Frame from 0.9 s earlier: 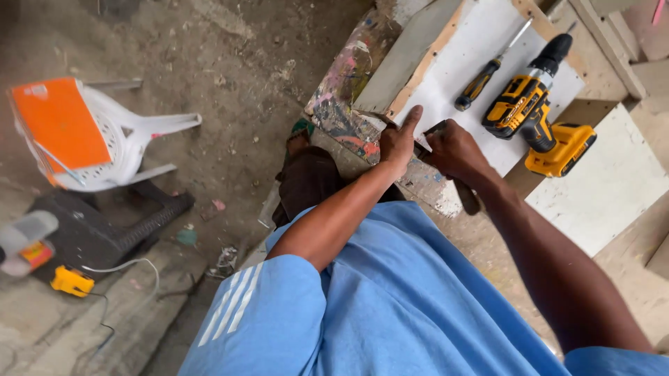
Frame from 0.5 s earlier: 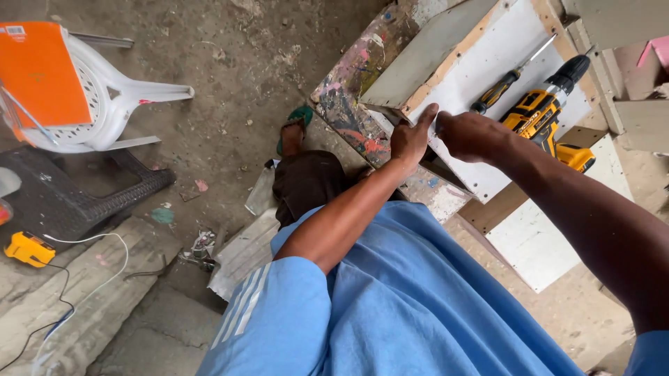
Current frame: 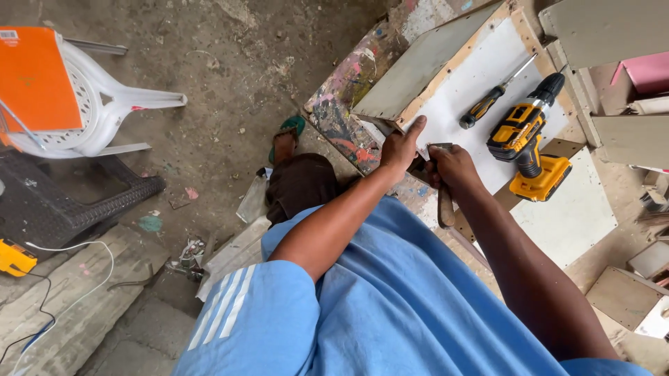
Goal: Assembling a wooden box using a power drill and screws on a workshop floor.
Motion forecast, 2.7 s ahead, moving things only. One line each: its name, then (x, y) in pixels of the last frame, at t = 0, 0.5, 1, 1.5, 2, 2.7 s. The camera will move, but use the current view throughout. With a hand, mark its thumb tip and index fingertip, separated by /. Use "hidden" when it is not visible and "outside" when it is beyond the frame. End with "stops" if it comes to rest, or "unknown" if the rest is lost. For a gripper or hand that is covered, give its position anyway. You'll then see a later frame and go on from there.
dark metal hammer: (444, 186) (432, 137) (450, 186) (450, 186) (450, 187) (456, 180)
right hand: (433, 147)/(433, 153) (429, 142)/(437, 147) (428, 149)/(437, 156) (445, 148)/(435, 143) (429, 145)/(429, 153) (445, 139)/(448, 144)

